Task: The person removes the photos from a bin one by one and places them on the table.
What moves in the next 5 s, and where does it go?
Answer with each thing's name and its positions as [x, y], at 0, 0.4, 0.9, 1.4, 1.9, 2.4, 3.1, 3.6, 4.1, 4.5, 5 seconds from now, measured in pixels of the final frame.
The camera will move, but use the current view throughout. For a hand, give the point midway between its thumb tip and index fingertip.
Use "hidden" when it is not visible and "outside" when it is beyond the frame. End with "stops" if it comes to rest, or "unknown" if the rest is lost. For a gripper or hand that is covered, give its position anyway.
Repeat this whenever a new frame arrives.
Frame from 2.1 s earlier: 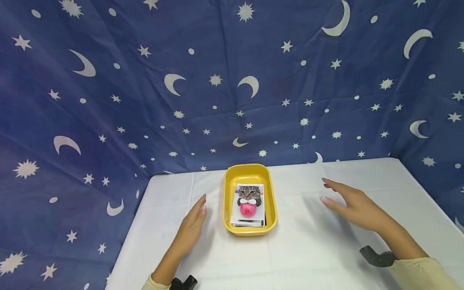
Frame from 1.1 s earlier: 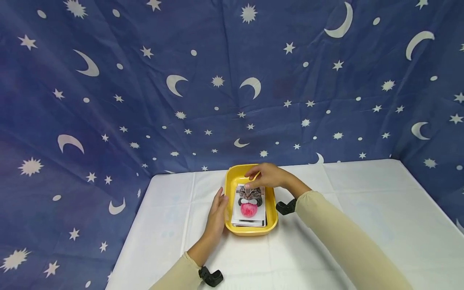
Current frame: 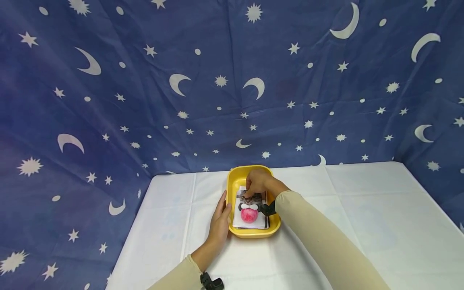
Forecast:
photo of tabby cat with pink ball: [250, 208] [250, 212] [252, 214] [252, 215] [254, 214] [252, 212] [250, 208] [259, 195] [284, 194] [297, 190] [297, 192]
right hand: [245, 194] [244, 197] [245, 200] [246, 201] [247, 201] [247, 199] [247, 193] [257, 179] [281, 177] [293, 173] [292, 177]

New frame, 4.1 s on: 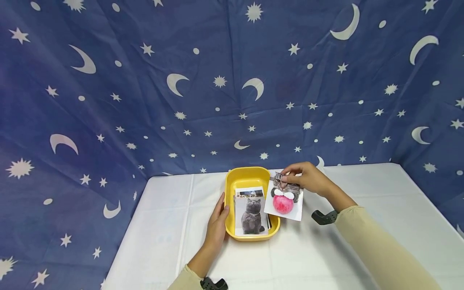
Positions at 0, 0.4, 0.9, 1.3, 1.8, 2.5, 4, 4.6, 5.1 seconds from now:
photo of tabby cat with pink ball: [284, 197] [296, 192] [297, 194] [295, 196] stops
right hand: [280, 178] [292, 175] [291, 179] [289, 181] [290, 177] [292, 172] [241, 201] stops

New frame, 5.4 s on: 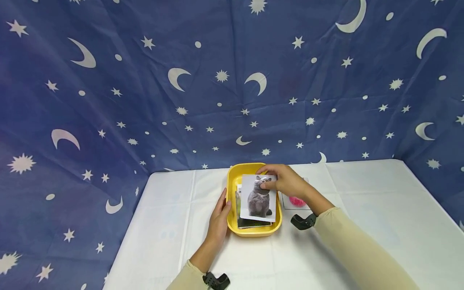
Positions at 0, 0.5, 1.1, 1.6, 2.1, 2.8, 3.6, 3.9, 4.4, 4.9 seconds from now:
photo of grey cat: [259, 197] [300, 197] [307, 224] [307, 232] stops
photo of tiger cub on green: [250, 222] [250, 222] [250, 222] [250, 222] [250, 222] [250, 222] [250, 222] [247, 207] [247, 211] [246, 212]
right hand: [257, 182] [299, 179] [305, 203] [306, 211] [309, 208] [304, 196] [246, 182] [241, 189] [243, 195] [243, 197]

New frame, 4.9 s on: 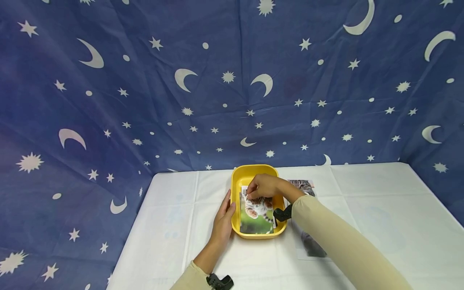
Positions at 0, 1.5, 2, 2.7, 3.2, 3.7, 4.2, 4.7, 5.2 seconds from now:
photo of tiger cub on green: [257, 213] [277, 196] [325, 192] [345, 198] [339, 196] stops
right hand: [247, 198] [280, 182] [328, 177] [343, 182] [336, 180] [336, 179] [337, 179] [321, 175] [276, 173]

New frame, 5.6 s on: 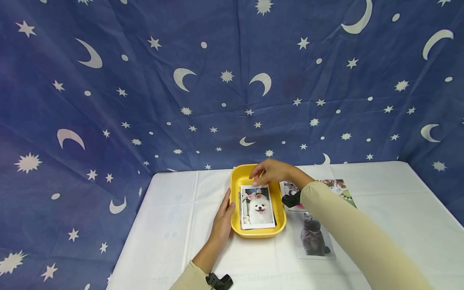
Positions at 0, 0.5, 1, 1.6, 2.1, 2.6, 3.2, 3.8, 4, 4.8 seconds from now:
photo of white fluffy dog: [257, 206] [258, 209] [257, 211] [255, 211] [255, 211] [255, 209] [279, 202] [335, 212] [349, 222] [353, 237]
right hand: [251, 182] [247, 188] [247, 190] [247, 193] [247, 192] [249, 192] [279, 181] [331, 190] [342, 198] [347, 216]

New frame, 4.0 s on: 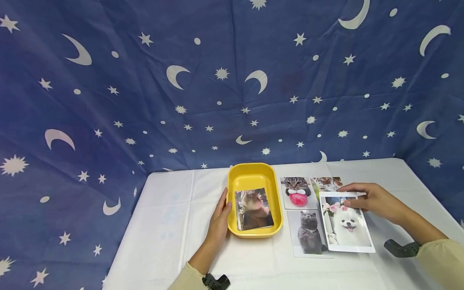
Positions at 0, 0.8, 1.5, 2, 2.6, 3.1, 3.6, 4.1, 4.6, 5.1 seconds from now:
photo of white fluffy dog: [346, 222] [351, 237] [350, 239] [354, 225] stops
right hand: [339, 196] [344, 214] [345, 215] [340, 207] [284, 189] [249, 183] [241, 190] [241, 195] stops

